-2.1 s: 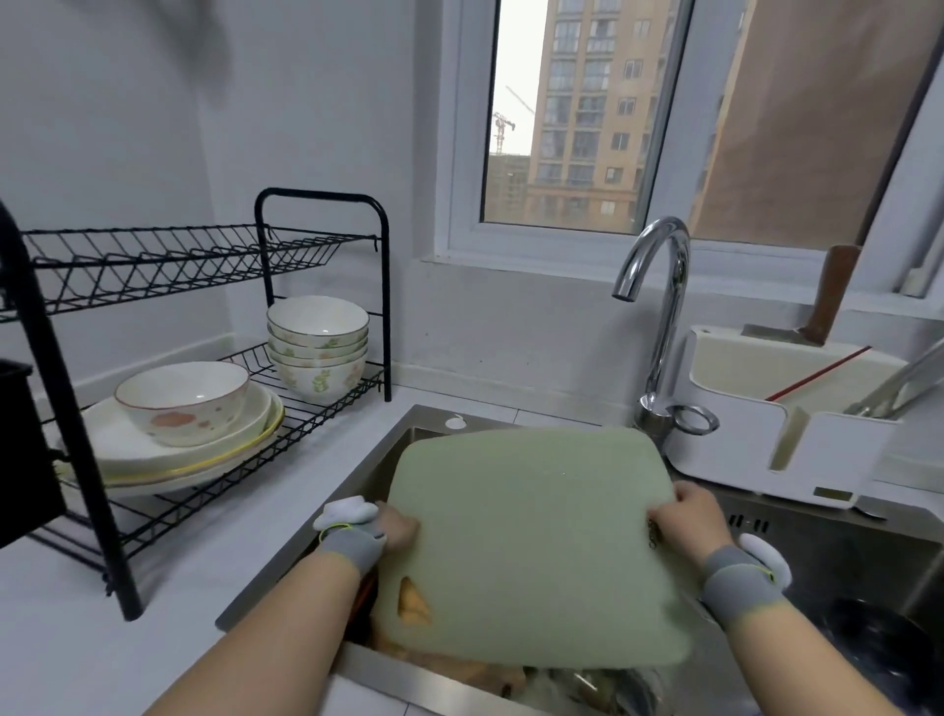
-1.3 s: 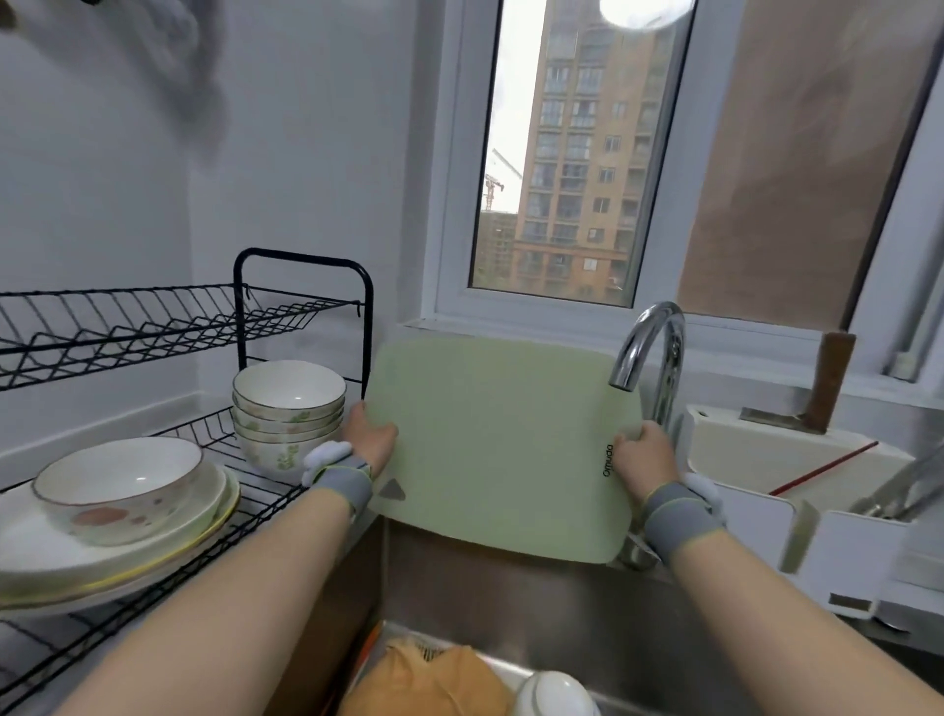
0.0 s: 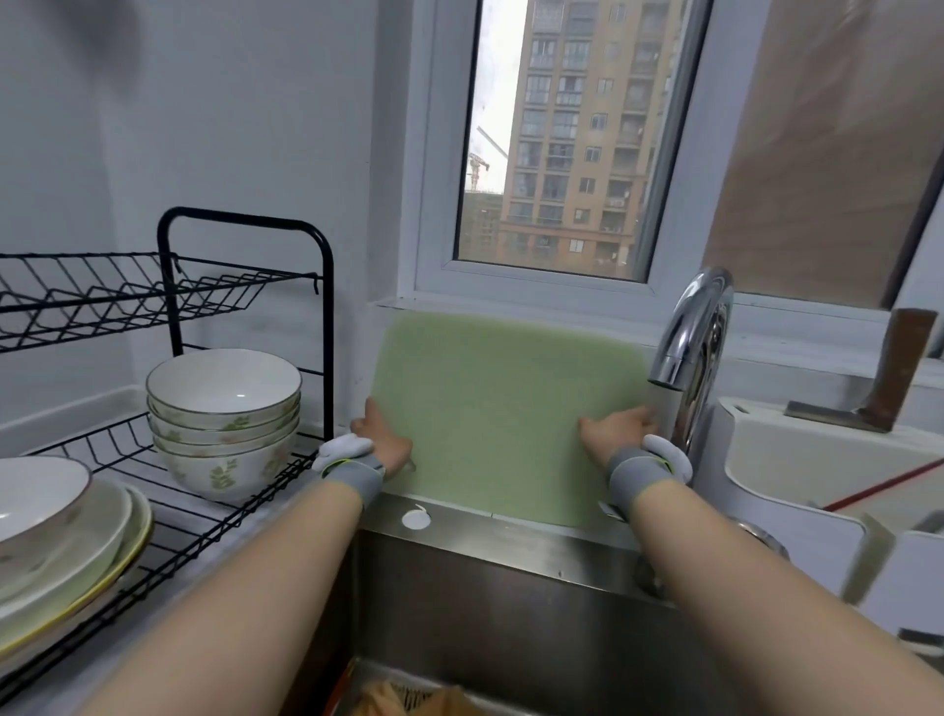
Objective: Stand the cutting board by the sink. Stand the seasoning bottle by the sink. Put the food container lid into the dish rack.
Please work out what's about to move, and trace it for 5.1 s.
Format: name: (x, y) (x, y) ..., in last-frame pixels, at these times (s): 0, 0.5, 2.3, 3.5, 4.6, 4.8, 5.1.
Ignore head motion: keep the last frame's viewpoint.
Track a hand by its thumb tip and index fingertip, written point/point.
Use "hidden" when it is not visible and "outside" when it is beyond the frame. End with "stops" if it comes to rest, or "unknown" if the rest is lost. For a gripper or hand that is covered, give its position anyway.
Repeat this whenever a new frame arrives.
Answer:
green-capped seasoning bottle: (501, 657) hidden hidden (532, 498) stops
left hand: (400, 443)/(372, 408) (410, 477)/(400, 437) outside/(496, 713) (510, 672)/(500, 679) unknown
right hand: (583, 417)/(654, 409) (572, 467)/(624, 414) outside (533, 544)/(559, 521) outside outside outside

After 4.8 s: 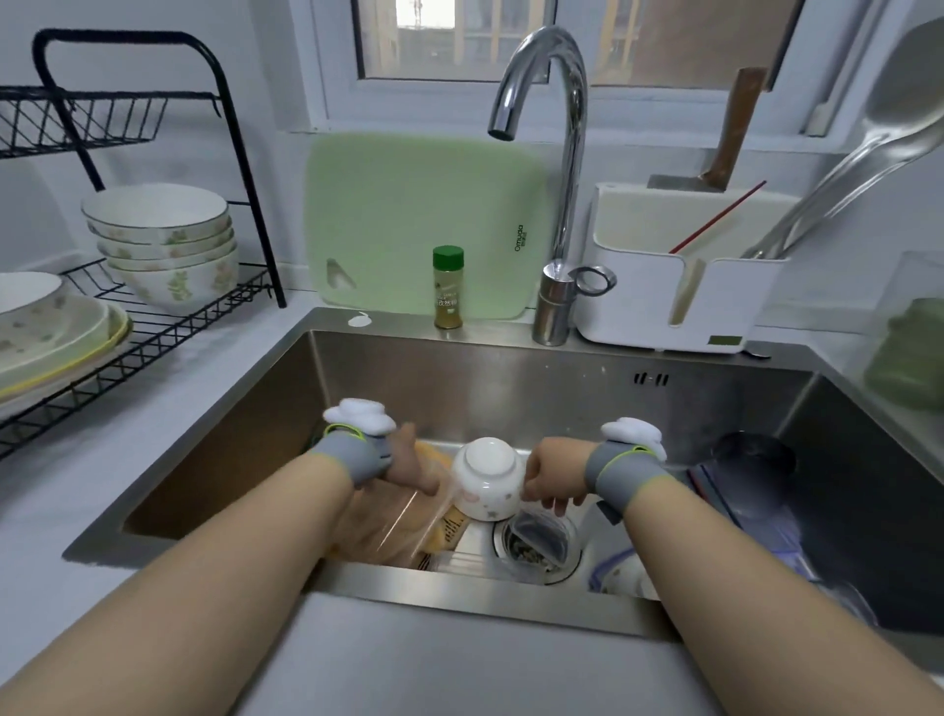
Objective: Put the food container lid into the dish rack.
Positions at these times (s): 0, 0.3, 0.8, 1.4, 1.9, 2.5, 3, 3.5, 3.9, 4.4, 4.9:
clear plastic food container: (395, 517) (521, 430) (567, 410) (575, 407) (573, 413) (558, 428) (559, 406) (521, 373) (555, 378) stops
purple-rimmed container lid: (617, 573) (617, 573) (617, 573) (642, 528) (643, 498) (658, 455) (609, 306) (532, 282) (583, 323) (587, 324) (574, 331)
left hand: (440, 490)/(406, 446) (536, 402)/(495, 401) (537, 370)/(572, 399) (559, 351)/(591, 395) (560, 359)/(581, 402) (559, 375)/(569, 412) (543, 362)/(580, 393) (524, 357)/(577, 356) (540, 364)/(554, 338) (532, 343)/(559, 351) (494, 344)/(548, 354)
right hand: (521, 492)/(534, 499) (603, 476)/(616, 485) (657, 480)/(668, 477) (639, 535)/(632, 529) (647, 494)/(632, 499) (646, 442)/(637, 441) (597, 333)/(596, 332) (514, 380)/(528, 344) (550, 375)/(592, 328) (626, 347)/(570, 359) (611, 338)/(557, 357)

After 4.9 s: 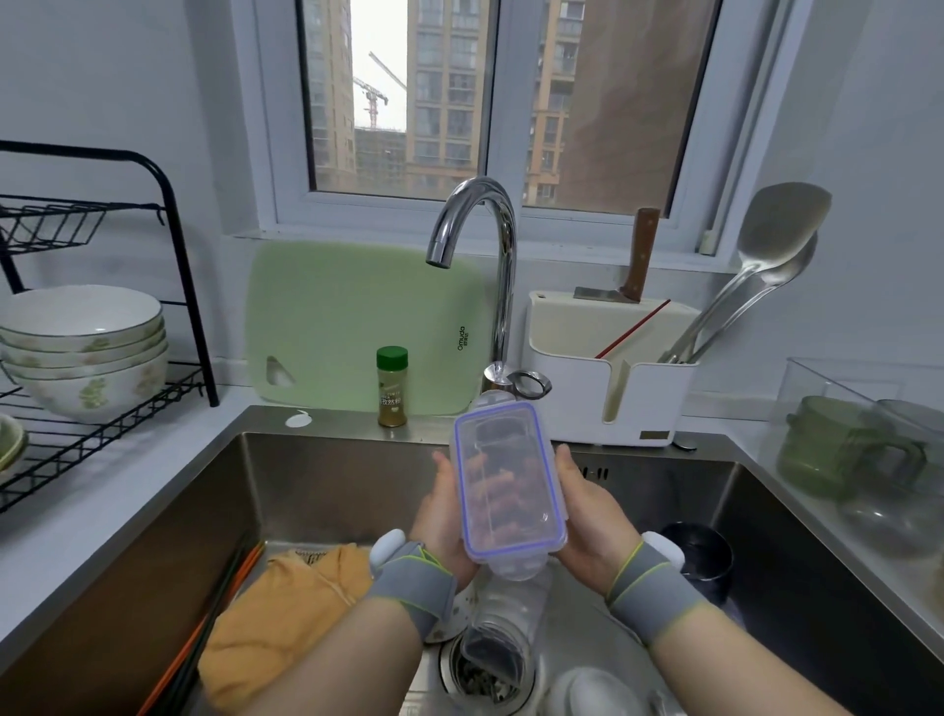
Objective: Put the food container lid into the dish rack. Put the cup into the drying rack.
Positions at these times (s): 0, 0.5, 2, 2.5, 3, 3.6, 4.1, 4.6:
clear plastic food container: (506, 487) (517, 496) (497, 491) (353, 412) (26, 74) outside outside hidden
purple-rimmed container lid: (509, 481) (520, 489) (496, 483) (355, 411) (17, 65) outside outside hidden
left hand: (441, 450)/(496, 457) (461, 454)/(508, 466) (404, 440)/(461, 460) (333, 342)/(338, 367) outside outside outside (95, 202)/(92, 219)
right hand: (555, 444)/(504, 463) (527, 464)/(508, 464) (540, 454)/(509, 464) (415, 402)/(398, 419) (76, 74)/(120, 88) outside/(61, 170) (51, 168)/(116, 163) (175, 249)/(202, 259)

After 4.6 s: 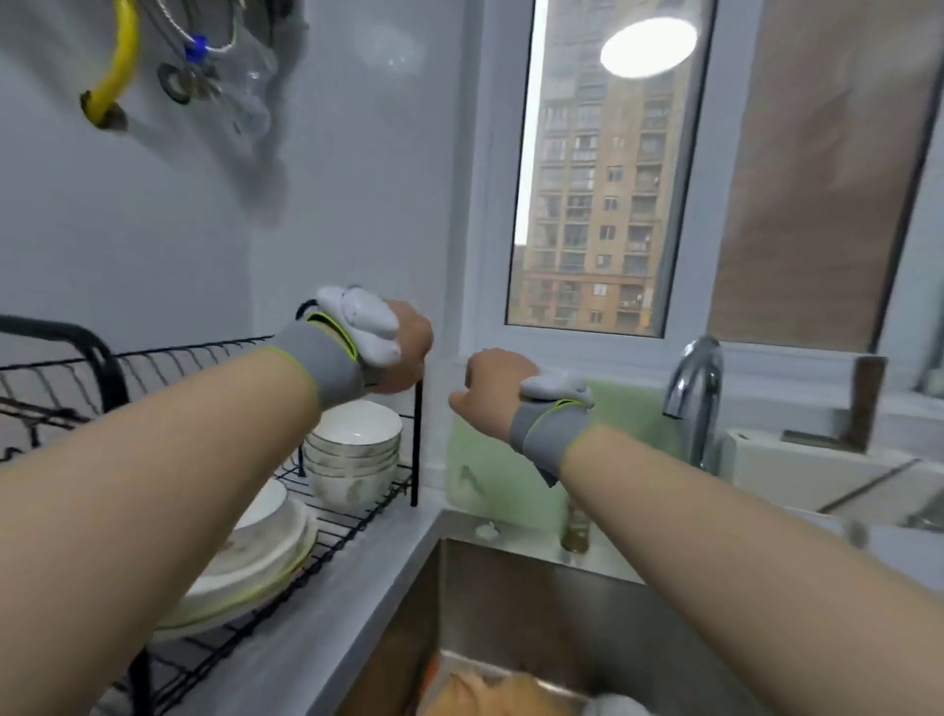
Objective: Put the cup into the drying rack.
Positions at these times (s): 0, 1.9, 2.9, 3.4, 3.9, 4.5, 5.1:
left hand: (419, 357)/(410, 367) outside outside/(791, 687) outside/(811, 694) outside/(801, 684) outside/(794, 674) outside/(815, 707)
right hand: (454, 386)/(477, 397) outside outside outside outside outside/(933, 710) outside

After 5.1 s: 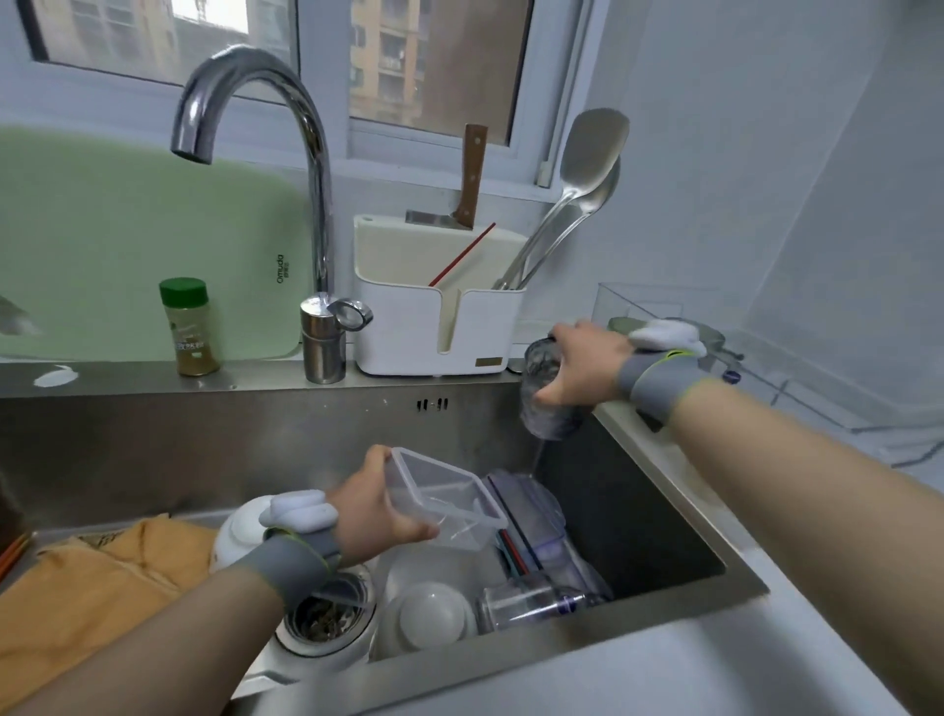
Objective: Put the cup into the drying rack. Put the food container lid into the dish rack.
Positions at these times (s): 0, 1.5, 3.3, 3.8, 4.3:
dark translucent cup: (550, 391) (776, 403) (755, 400) stops
clear plastic food container: (444, 500) (582, 472) (445, 474) (438, 479) (432, 474)
purple-rimmed container lid: (527, 511) (527, 511) (518, 511) (517, 507) (507, 438)
left hand: (444, 532)/(406, 457) (584, 496)/(530, 423) (448, 506)/(411, 433) (440, 508)/(399, 439) (432, 497)/(389, 437)
right hand: (528, 395)/(552, 345) (725, 395)/(760, 381) (507, 498)/(534, 480) (513, 471)/(522, 462) (516, 422)/(519, 427)

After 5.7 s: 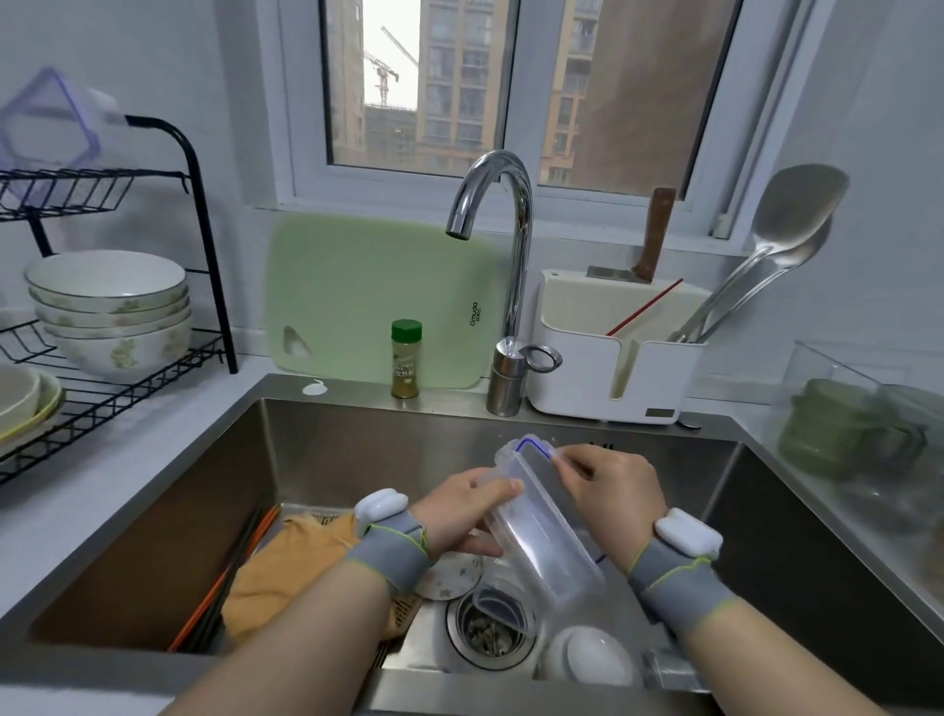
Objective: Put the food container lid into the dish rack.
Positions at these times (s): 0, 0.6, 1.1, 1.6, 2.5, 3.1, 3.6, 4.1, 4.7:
clear plastic food container: (535, 534) (529, 527) (523, 504) (510, 490) (535, 468) (495, 477) (469, 456) (170, 150) outside
purple-rimmed container lid: (558, 495) (543, 508) (529, 494) (510, 483) (538, 461) (495, 466) (472, 448) (169, 143) outside
left hand: (521, 482)/(521, 480) (514, 486)/(525, 450) (488, 428)/(520, 441) (450, 433)/(493, 460) (449, 434)/(502, 455) (397, 440)/(461, 464) (432, 417)/(442, 424) (114, 96)/(109, 113) outside
right hand: (553, 453)/(546, 452) (538, 482)/(520, 461) (517, 464)/(518, 457) (562, 438)/(507, 464) (582, 425)/(596, 399) (539, 449)/(530, 436) (513, 446)/(502, 441) (227, 163)/(240, 174) outside

